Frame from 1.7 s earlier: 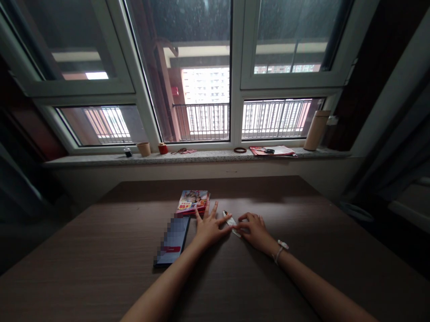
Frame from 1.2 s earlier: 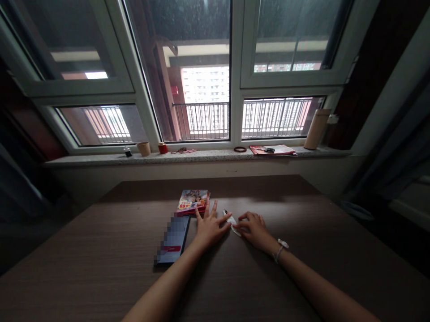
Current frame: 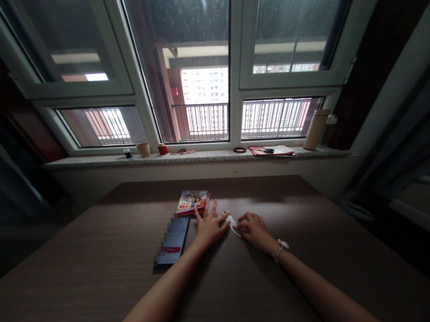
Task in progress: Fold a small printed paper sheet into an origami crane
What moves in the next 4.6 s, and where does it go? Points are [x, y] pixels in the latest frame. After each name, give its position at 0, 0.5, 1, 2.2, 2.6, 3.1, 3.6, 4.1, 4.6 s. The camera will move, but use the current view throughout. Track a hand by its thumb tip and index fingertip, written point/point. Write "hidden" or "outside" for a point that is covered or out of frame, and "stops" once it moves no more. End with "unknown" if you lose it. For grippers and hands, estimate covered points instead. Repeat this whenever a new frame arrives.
left hand: [230, 222]/[229, 212] [232, 231]/[233, 221] [232, 228]/[233, 219] [228, 224]/[225, 209] [233, 230]/[235, 220] [229, 224]/[230, 215] [227, 223]/[224, 212] [231, 230]/[234, 217] [232, 226]/[232, 217]

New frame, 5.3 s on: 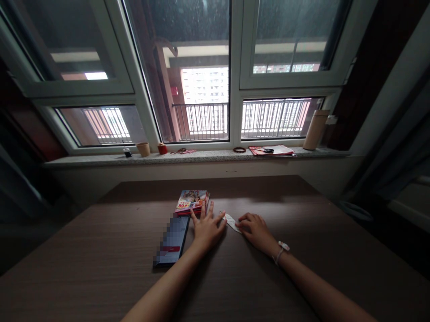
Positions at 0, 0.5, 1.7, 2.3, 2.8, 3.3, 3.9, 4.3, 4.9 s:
folded printed origami paper: [231, 222] [231, 221] [232, 222] [231, 222] [231, 222] [236, 230] [236, 234] [236, 232] [234, 226]
left hand: [227, 220]/[225, 212] [225, 219]/[223, 210] [233, 229]/[233, 217] [228, 221]/[226, 212] [227, 218]/[223, 209] [231, 224]/[229, 214] stops
right hand: [239, 227]/[236, 227] [239, 227]/[236, 227] [241, 227]/[236, 227] [240, 228]/[236, 227] [239, 229]/[236, 228] [239, 228]/[237, 226] [237, 230]/[238, 227] [238, 236]/[236, 225] [236, 234]/[236, 224]

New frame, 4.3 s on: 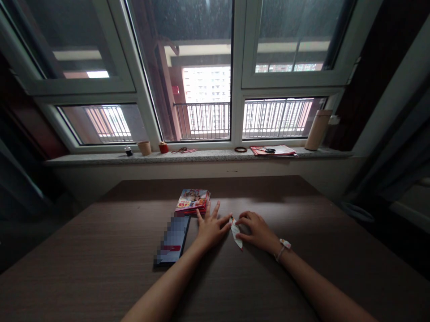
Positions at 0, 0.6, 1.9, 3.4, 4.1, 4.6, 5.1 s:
left hand: [231, 224]/[232, 213] [230, 223]/[232, 215] [231, 226]/[233, 217] [229, 229]/[231, 226] stops
right hand: [238, 236]/[236, 225] [236, 234]/[237, 223] [237, 248]/[235, 225] [240, 226]/[236, 227] [240, 228]/[235, 228] [239, 227]/[236, 227] [239, 224]/[237, 226]

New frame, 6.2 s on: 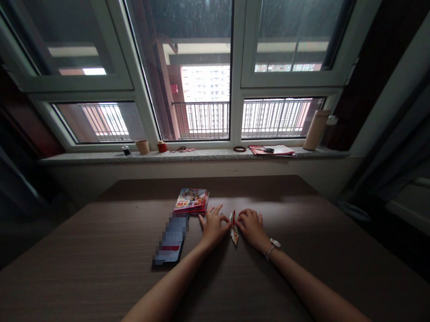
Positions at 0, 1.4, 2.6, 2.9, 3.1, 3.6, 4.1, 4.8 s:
left hand: [231, 223]/[230, 226] [230, 222]/[230, 226] [230, 223]/[232, 222] [231, 223]/[231, 223] [230, 222]/[230, 218] [231, 223]/[230, 222] [230, 222]/[230, 214] [231, 222]/[232, 222]

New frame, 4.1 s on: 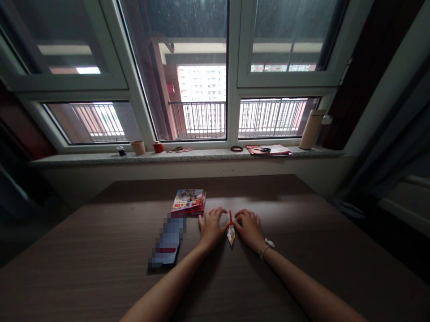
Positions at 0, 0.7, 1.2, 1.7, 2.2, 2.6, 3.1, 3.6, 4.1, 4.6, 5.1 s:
left hand: [227, 223]/[227, 214] [229, 223]/[229, 222] stops

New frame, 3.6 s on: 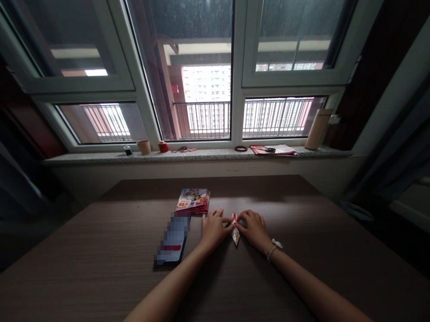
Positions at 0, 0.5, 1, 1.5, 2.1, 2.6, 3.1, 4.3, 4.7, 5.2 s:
folded printed origami paper: [236, 231] [235, 231] [235, 230] [236, 230] [235, 230] [235, 229] [237, 229] [233, 228] [232, 223] [238, 217]
left hand: [235, 225]/[233, 220] [233, 225]/[233, 220] [232, 225]/[233, 219] [235, 226]/[232, 219] [233, 225]/[232, 220] [232, 226]/[233, 220] [230, 227]/[229, 224] [229, 228]/[230, 223] [228, 225]/[230, 218] [224, 222]/[225, 218]
right hand: [237, 224]/[238, 222] [238, 225]/[238, 222] [240, 224]/[238, 222] [236, 223]/[237, 222] [239, 224]/[238, 221] [240, 225]/[241, 221] [241, 223]/[240, 224] [238, 225]/[236, 223] [241, 222]/[239, 223] [245, 221]/[241, 223]

